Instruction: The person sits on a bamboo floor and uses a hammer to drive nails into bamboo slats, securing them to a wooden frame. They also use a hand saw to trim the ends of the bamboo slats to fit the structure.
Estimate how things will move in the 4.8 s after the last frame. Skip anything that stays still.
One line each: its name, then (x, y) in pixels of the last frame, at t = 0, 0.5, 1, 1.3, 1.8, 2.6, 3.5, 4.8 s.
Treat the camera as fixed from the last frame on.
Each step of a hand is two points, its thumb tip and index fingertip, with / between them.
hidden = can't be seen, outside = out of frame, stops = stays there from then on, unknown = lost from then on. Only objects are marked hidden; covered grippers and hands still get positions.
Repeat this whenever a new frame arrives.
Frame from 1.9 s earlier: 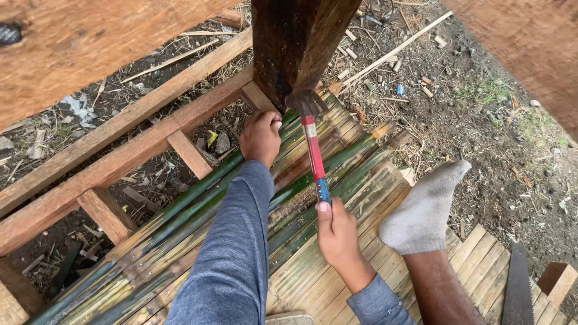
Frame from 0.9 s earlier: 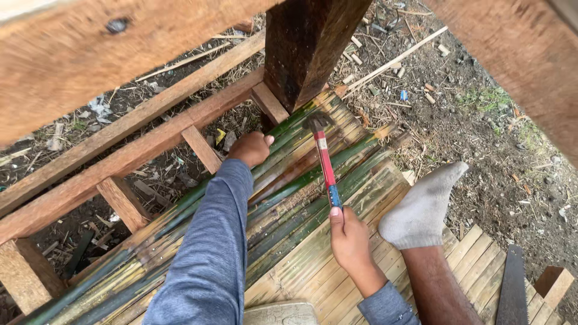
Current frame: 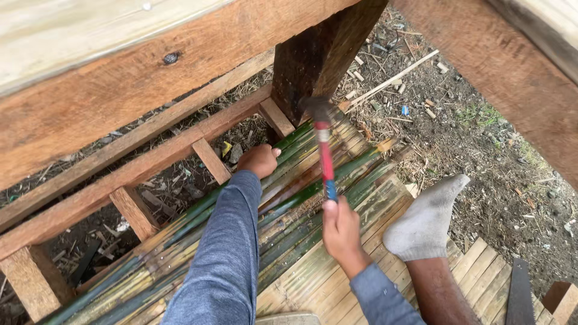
claw hammer with red and blue handle: (325, 153) (363, 173) (338, 150) (352, 276) (334, 308) (291, 231) (252, 199) (262, 206)
left hand: (278, 144)/(270, 153) (279, 143)/(269, 149) (301, 324)/(294, 323) outside outside (221, 170)/(219, 166) (225, 169)/(224, 166) (176, 190)/(175, 183)
right hand: (329, 200)/(329, 205) (333, 197)/(333, 200) (341, 200)/(337, 214) (358, 311)/(355, 320) outside (307, 280)/(312, 288) (276, 248)/(284, 254) (276, 258)/(286, 262)

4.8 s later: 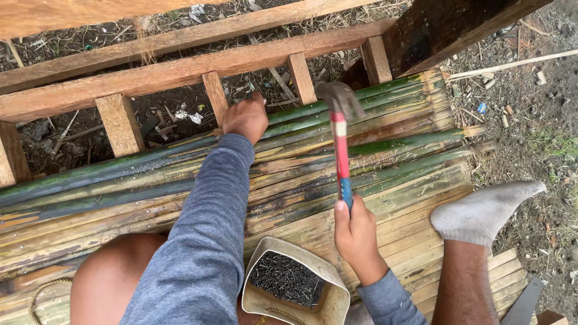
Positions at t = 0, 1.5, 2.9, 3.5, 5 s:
claw hammer with red and blue handle: (341, 152) (332, 140) (333, 182) (327, 237) (271, 196)
left hand: (255, 108)/(254, 102) (256, 110)/(255, 108) (283, 162)/(280, 159) (243, 274)/(241, 268) (78, 106)/(68, 97)
right hand: (340, 202)/(344, 211) (337, 191)/(338, 198) (342, 233)/(342, 240) (314, 298)/(328, 292) (289, 249)/(293, 252)

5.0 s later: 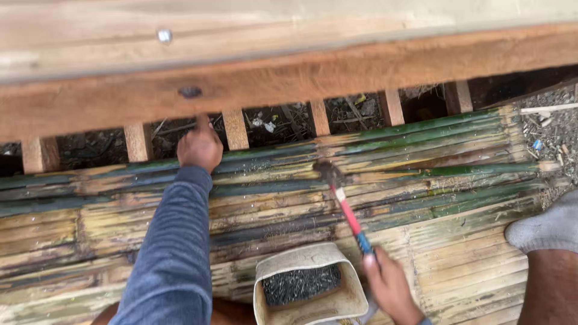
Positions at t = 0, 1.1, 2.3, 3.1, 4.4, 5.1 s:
claw hammer with red and blue handle: (347, 209) (350, 172) (344, 176) (338, 205) (284, 192) (297, 188)
left hand: (213, 129)/(207, 122) (328, 145)/(328, 141) (301, 284)/(301, 283) (275, 222)/(263, 223) (250, 170)/(248, 166) (207, 140)/(203, 152)
right hand: (364, 255)/(364, 258) (361, 221)/(363, 233) (357, 220)/(357, 227) (353, 230)/(354, 238) (317, 231)/(326, 237) (322, 223)/(334, 230)

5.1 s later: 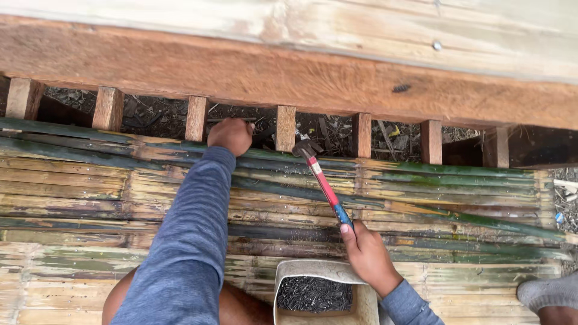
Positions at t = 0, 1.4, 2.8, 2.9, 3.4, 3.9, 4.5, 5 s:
claw hammer with red and blue handle: (325, 185) (319, 170) (340, 179) (332, 176) (245, 168) (237, 164) (228, 163) (245, 158)
left hand: (251, 121)/(242, 132) (249, 121)/(244, 130) (325, 301)/(326, 297) (327, 301)/(328, 299) (197, 138)/(196, 133) (205, 144)/(203, 141) (198, 144)/(199, 134) (191, 156)/(186, 120)
right hand: (343, 223)/(351, 233) (342, 216)/(349, 228) (360, 225)/(354, 236) (352, 222)/(347, 233) (272, 204)/(283, 213) (253, 208)/(264, 216) (251, 209)/(261, 221) (254, 215)/(259, 221)

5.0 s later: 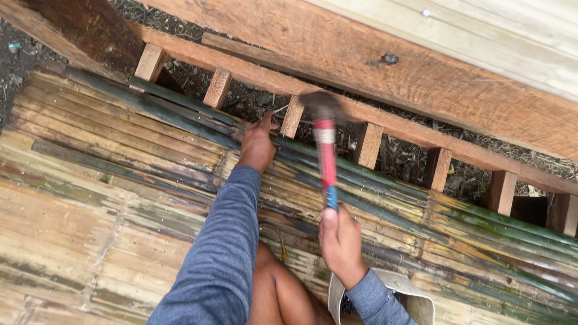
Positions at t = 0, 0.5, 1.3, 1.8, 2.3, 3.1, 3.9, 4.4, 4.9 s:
claw hammer with red and blue handle: (327, 158) (367, 177) (353, 178) (444, 226) (375, 190) (219, 139) (184, 94) (193, 80) (195, 82)
left hand: (262, 143)/(267, 109) (262, 145)/(269, 112) (292, 149)/(294, 130) (369, 278)/(368, 274) (330, 241)/(341, 235) (156, 85)/(153, 81) (160, 85)/(160, 82) (221, 122)/(214, 102) (216, 117)/(211, 104)
right hand: (327, 213)/(325, 219) (337, 216)/(329, 215) (371, 232)/(368, 246) (438, 283)/(421, 291) (376, 232)/(375, 246) (245, 168)/(258, 180) (213, 133)/(230, 148) (217, 129)/(228, 142) (213, 134)/(218, 148)

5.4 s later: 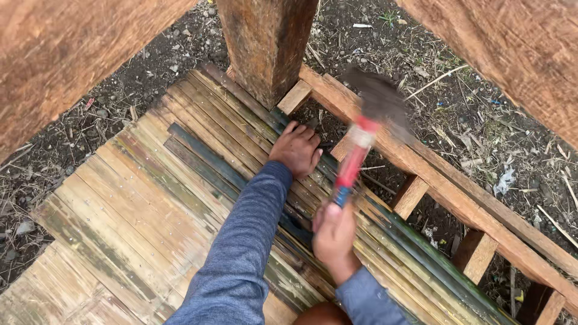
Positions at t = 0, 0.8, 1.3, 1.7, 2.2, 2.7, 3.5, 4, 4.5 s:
claw hammer with red and blue handle: (357, 152) (296, 138) (464, 307) outside (446, 298) (387, 212) (344, 176) (339, 171) (374, 181)
small dark nail: hidden hidden hidden hidden hidden (311, 166) (305, 146) hidden hidden
left hand: (317, 153)/(314, 142) (314, 156)/(314, 143) (429, 313)/(430, 306) outside outside (318, 168)/(316, 161) (313, 145)/(314, 142) (300, 143)/(307, 121) (298, 145)/(305, 117)
right hand: (323, 193)/(322, 198) (312, 187)/(316, 199) outside outside outside (385, 268)/(374, 282) (342, 228)/(338, 240) (340, 227)/(335, 239) (353, 228)/(343, 232)

